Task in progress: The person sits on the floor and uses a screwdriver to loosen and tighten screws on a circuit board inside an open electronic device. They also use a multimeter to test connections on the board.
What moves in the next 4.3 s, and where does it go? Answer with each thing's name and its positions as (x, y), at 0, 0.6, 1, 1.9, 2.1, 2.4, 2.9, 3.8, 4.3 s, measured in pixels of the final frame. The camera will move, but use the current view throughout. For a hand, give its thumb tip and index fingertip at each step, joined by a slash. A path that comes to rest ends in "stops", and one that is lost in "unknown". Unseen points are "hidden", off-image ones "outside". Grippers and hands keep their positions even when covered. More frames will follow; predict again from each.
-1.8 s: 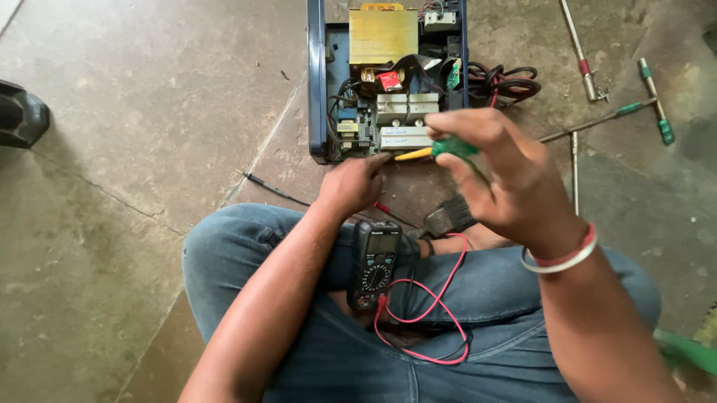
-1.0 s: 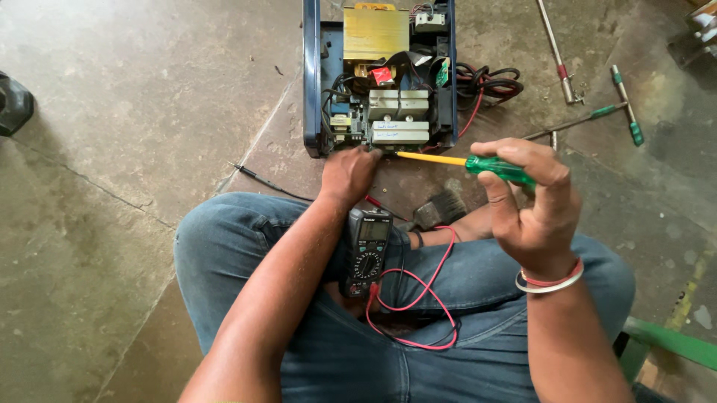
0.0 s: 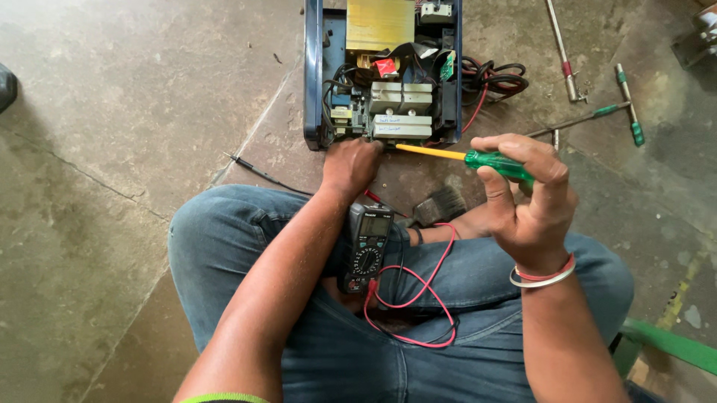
screwdriver with green handle and yellow shaft: (464, 157) (477, 149) (471, 153) (482, 144) (486, 143) (485, 143) (482, 142) (486, 143) (462, 135)
left hand: (368, 154)/(375, 155) (379, 153)/(377, 155) (375, 151)/(378, 154) (382, 156)/(378, 154) (381, 154)/(378, 154) (381, 152)/(378, 153) (377, 152)/(378, 153) (387, 152)/(375, 154) (381, 148)/(374, 154)
right hand: (479, 168)/(511, 147) (502, 152)/(539, 134) (494, 156)/(532, 142) (515, 140)/(554, 127) (520, 139)/(559, 124) (519, 140)/(560, 125) (513, 143)/(552, 126) (514, 132)/(567, 114) (486, 140)/(515, 106)

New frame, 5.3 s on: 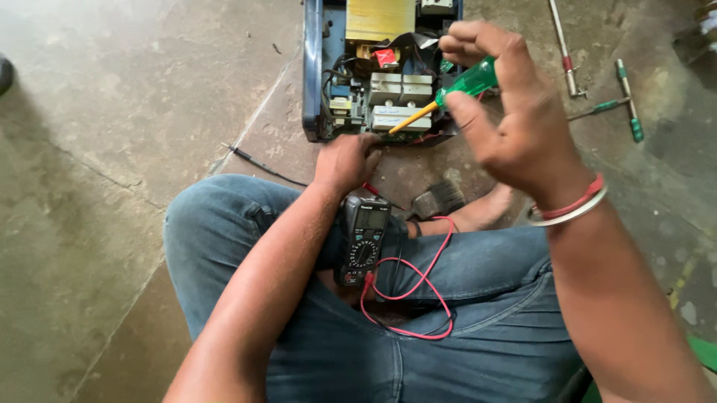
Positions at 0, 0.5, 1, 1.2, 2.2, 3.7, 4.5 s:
screwdriver with green handle and yellow shaft: (437, 104) (464, 111) (464, 109) (465, 109) (452, 108) (459, 102) (452, 105)
left hand: (378, 154)/(378, 144) (376, 179)/(379, 174) (367, 178)/(366, 171) (312, 171)/(310, 166) (311, 144)/(306, 149) (317, 154)/(310, 157) (324, 160)/(318, 159)
right hand: (443, 97)/(457, 56) (465, 83)/(490, 38) (467, 98)/(493, 41) (476, 97)/(497, 48) (470, 86)/(494, 41) (473, 83)/(492, 50) (472, 88)/(491, 51)

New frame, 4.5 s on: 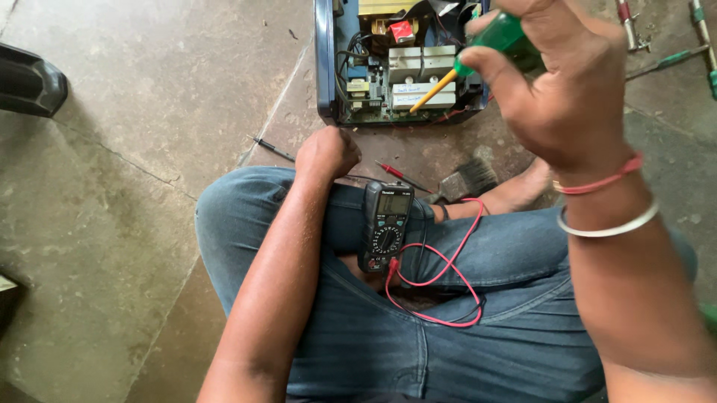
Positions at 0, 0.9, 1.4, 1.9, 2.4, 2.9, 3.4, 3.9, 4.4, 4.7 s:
screwdriver with green handle and yellow shaft: (457, 73) (438, 77) (441, 75) (462, 65) (597, 18) (638, 1) (633, 0) (661, 5) (701, 5) (701, 6)
left hand: (353, 149)/(348, 149) (374, 157)/(368, 153) (378, 153)/(371, 148) (433, 154)/(431, 146) (447, 131)/(447, 127) (442, 136)/(437, 129) (440, 128)/(435, 124) (439, 128)/(431, 126) (445, 134)/(439, 129) (438, 129)/(430, 126)
right hand: (478, 51)/(493, 6) (450, 56)/(461, 7) (450, 54)/(450, 2) (461, 48)/outside outside outside outside outside outside outside

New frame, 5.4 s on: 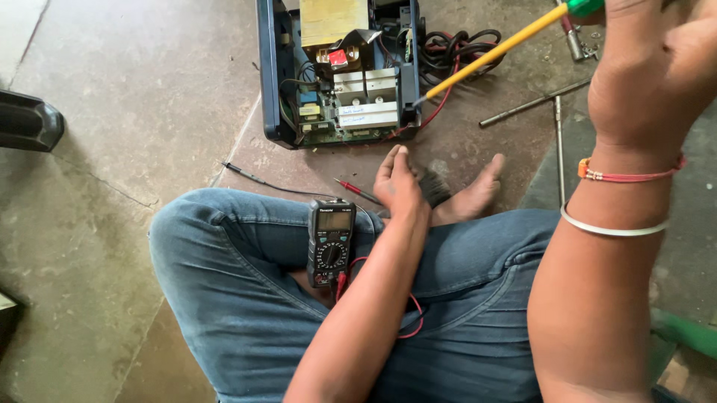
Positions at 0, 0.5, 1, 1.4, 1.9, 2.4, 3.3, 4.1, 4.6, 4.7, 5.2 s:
screwdriver with green handle and yellow shaft: (538, 26) (384, 95) (314, 88) (324, 109) (278, 75) (245, 48) (255, 86) (257, 86) (280, 78) (310, 104) (353, 130)
left hand: (401, 148)/(400, 144) (393, 132)/(393, 113) (325, 121)/(323, 106) (333, 140)/(330, 126) (308, 105)/(293, 80) (273, 67)/(261, 55) (281, 69)/(277, 65) (283, 69)/(279, 66) (300, 84)/(288, 78) (325, 107)/(320, 97) (355, 140)/(357, 124)
right hand: (627, 6)/(603, 5) (430, 58)/outside (360, 123)/(356, 118) (371, 141)/(370, 137) (418, 145)/(419, 146) (450, 148)/(453, 155) (439, 149)/(440, 154) (423, 141)/(430, 138) (429, 136)/(427, 142) (406, 131)/(405, 133) (388, 140)/(386, 140)

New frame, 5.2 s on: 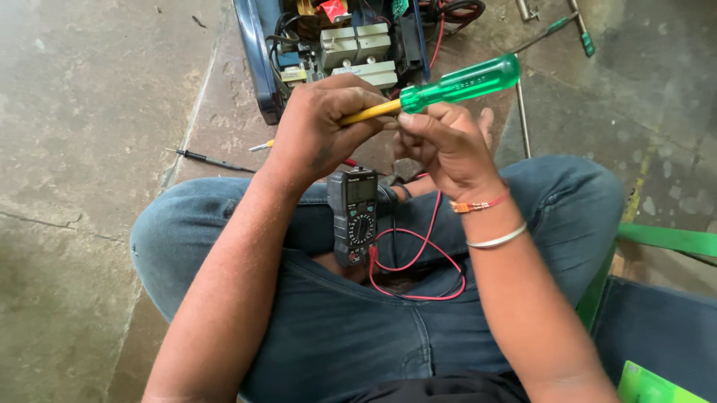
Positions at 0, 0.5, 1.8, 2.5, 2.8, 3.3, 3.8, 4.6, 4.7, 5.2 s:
screwdriver with green handle and yellow shaft: (383, 110) (477, 96) (549, 86) (532, 81) (526, 80) (525, 80) (524, 81) (556, 76) (557, 72) (564, 65)
small metal screw: hidden hidden (345, 76) (359, 80) (357, 79) (360, 78) (360, 91) (410, 87) (410, 87) (418, 86)
left hand: (386, 121)/(388, 102) (375, 118)/(373, 99) (342, 83)/(337, 67) (358, 87)/(350, 74) (358, 86)/(350, 71) (361, 85)/(356, 66) (377, 99)/(350, 37) (362, 90)/(356, 78) (375, 115)/(374, 100) (397, 139)/(398, 89)
right hand: (410, 117)/(400, 116) (496, 97)/(490, 90) (620, 94)/(608, 88) (556, 73)/(535, 79) (554, 69)/(531, 78) (551, 71)/(529, 79) (554, 69)/(531, 76) (581, 67)/(564, 82) (582, 64)/(566, 79) (586, 55)/(570, 72)

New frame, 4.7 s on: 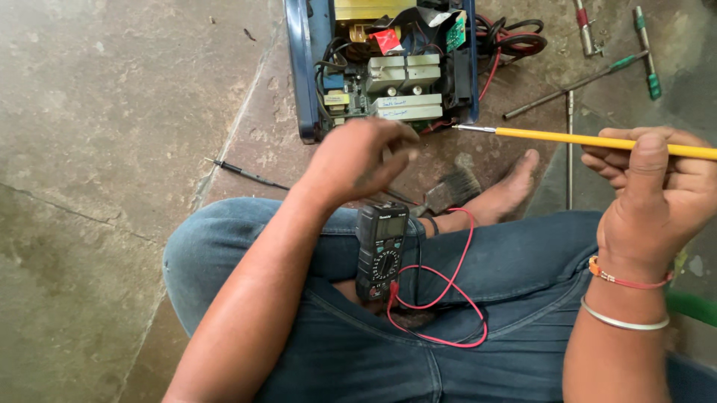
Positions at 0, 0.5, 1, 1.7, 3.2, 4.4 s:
screwdriver with green handle and yellow shaft: (622, 143) (632, 138) (620, 114) (649, 122) (573, 122) (563, 114)
small metal screw: (454, 127) (462, 127) (455, 125) (473, 118) hidden hidden
left hand: (412, 154)/(413, 137) (429, 172)/(439, 120) (432, 196)/(434, 132) (419, 181)/(421, 128) (405, 182)/(393, 166) (400, 167)/(396, 163)
right hand: (654, 143)/(631, 151) (662, 134)/(637, 144) (637, 104)/(617, 115) (645, 112)/(628, 119) (562, 114)/(561, 119) (540, 106)/(539, 112)

